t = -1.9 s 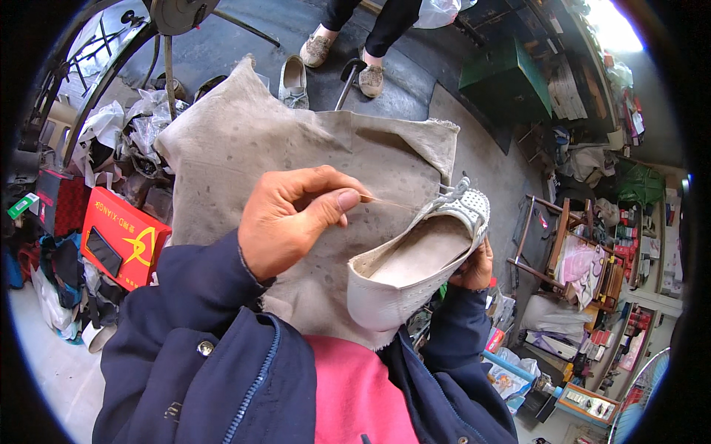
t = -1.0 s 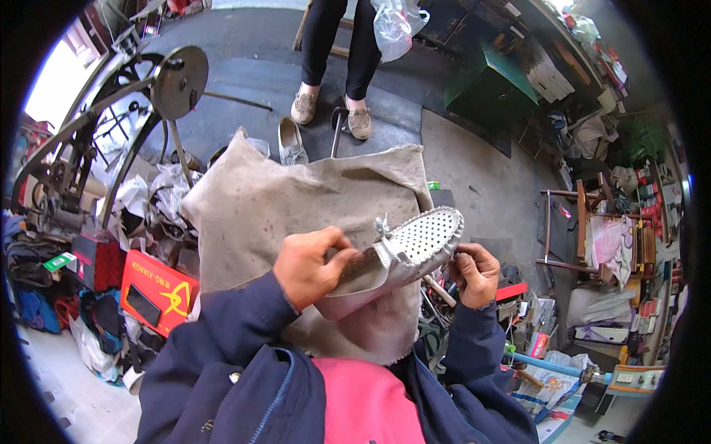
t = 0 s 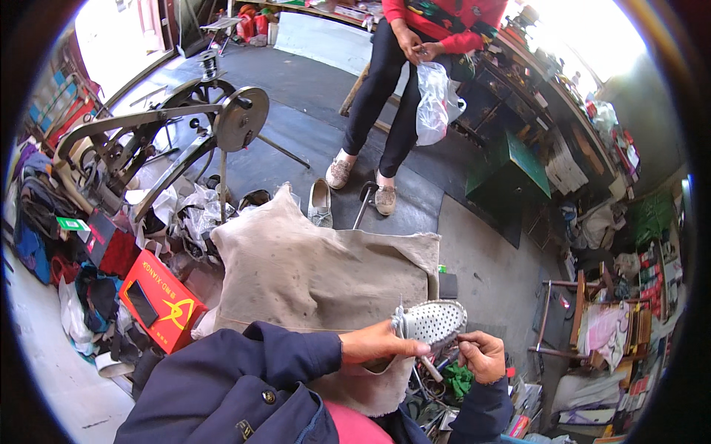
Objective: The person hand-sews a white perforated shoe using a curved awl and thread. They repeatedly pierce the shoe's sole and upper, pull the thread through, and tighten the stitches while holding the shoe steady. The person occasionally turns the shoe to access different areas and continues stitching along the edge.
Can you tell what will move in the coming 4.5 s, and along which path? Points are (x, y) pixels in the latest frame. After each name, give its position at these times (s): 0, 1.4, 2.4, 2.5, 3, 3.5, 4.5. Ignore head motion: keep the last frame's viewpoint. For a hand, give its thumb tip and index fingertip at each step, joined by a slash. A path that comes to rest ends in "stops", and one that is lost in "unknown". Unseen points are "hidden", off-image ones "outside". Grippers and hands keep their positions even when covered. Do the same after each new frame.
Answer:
white perforated shoe: (417, 327) (415, 328) (405, 322) (399, 319) (394, 307) (394, 308) (373, 323)
sewing awl: (449, 355) (449, 343) hidden hidden hidden hidden (437, 319)
left hand: (425, 352)/(437, 330) (427, 357)/(439, 328) (417, 339)/(428, 323) (407, 327)/(421, 316) (406, 317)/(413, 308) (404, 322)/(408, 304) (328, 323)/(339, 327)
right hand: (462, 345)/(457, 339) (458, 345)/(460, 338) (449, 337)/(448, 332) (442, 334)/(443, 328) (425, 319)/(435, 321) (436, 335)/(440, 334) (418, 309)/(430, 318)

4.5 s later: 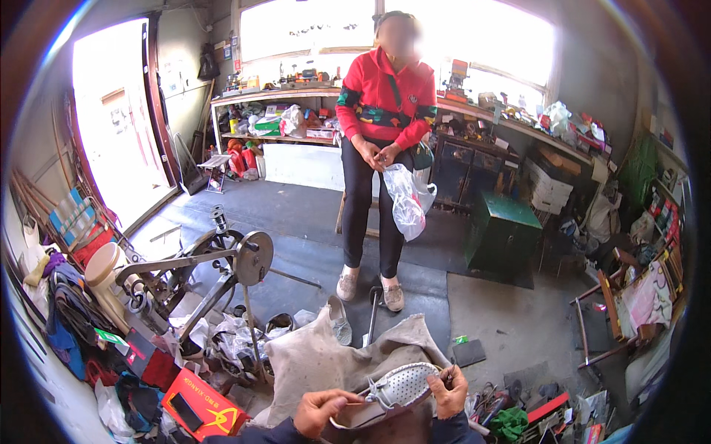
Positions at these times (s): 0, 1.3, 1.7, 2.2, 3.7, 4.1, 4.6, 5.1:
white perforated shoe: (389, 395) (365, 385) (364, 382) (360, 392) (357, 384) (356, 385) (367, 386) (362, 388)
sewing awl: (447, 379) (389, 395) (380, 390) (388, 388) (396, 377) (397, 362) (397, 379) (397, 380)
thin sewing thread: (362, 397) hidden hidden (377, 381) (368, 369) (358, 373) hidden hidden
left hand: (349, 400)/(360, 403) (378, 378)/(372, 349) (372, 376)/(369, 344) (365, 385)/(373, 368) (353, 369)/(348, 355) (347, 366)/(347, 354) (334, 392)/(328, 366) (299, 396)/(312, 411)
right hand: (427, 375)/(441, 380) (383, 398)/(376, 399) (384, 393)/(379, 404) (391, 396)/(392, 372) (382, 377)/(385, 378) (386, 365)/(379, 375) (383, 382)/(381, 389) (370, 390)/(386, 388)

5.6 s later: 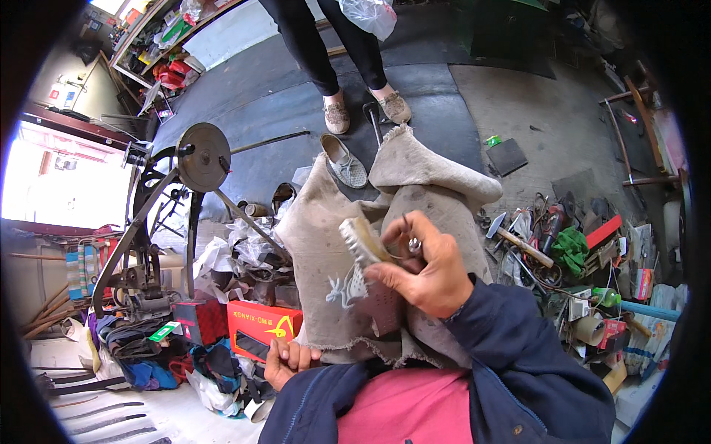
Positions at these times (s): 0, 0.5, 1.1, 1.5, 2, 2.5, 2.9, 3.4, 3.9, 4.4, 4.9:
white perforated shoe: (369, 272) (367, 265) (370, 264) (379, 279) (397, 289) (402, 283) (403, 284) (401, 285) (401, 288) (404, 289) (407, 291)
sewing awl: (413, 243) (398, 237) (397, 228) (419, 233) (427, 238) (432, 238) (441, 246) (428, 258) (400, 291) (432, 284) (440, 287)
thin sewing thread: hidden hidden hidden hidden (399, 260) (406, 256) (411, 252) (402, 255) (377, 283) (418, 274) (443, 265)
left hand: (265, 339)/(279, 353) (291, 342)/(301, 360) (283, 355)/(294, 366) (382, 313)/(338, 276) (398, 281)/(381, 226) (395, 259)/(382, 237) (396, 255)/(383, 248) (392, 253)/(384, 250) (392, 255)/(393, 253) (402, 287)/(391, 248) (404, 287)/(393, 259)
right hand: (373, 275)/(394, 255) (359, 261)/(396, 248) (369, 250)/(390, 239) (399, 242)/(405, 258) (407, 251)/(404, 256) (414, 249)/(415, 251) (423, 258)/(426, 260) (412, 269)/(419, 273) (392, 296)/(396, 285) (423, 295)/(425, 288) (454, 304)/(434, 272)

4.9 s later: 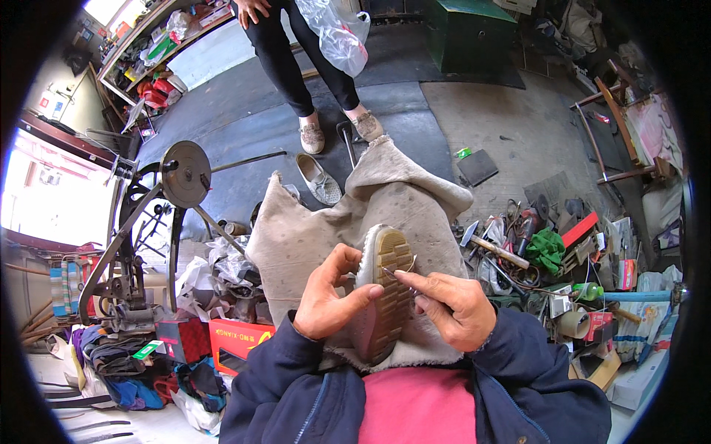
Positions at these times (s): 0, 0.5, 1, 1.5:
sewing awl: (411, 285) (415, 280) (434, 277) (425, 275)
left hand: (378, 289)/(365, 264) (385, 292)/(376, 269) (407, 298)/(397, 273) (405, 296)/(398, 264)
right hand: (427, 301)/(404, 271) (430, 294)/(403, 271) (441, 279)/(420, 270) (434, 285)/(415, 269)

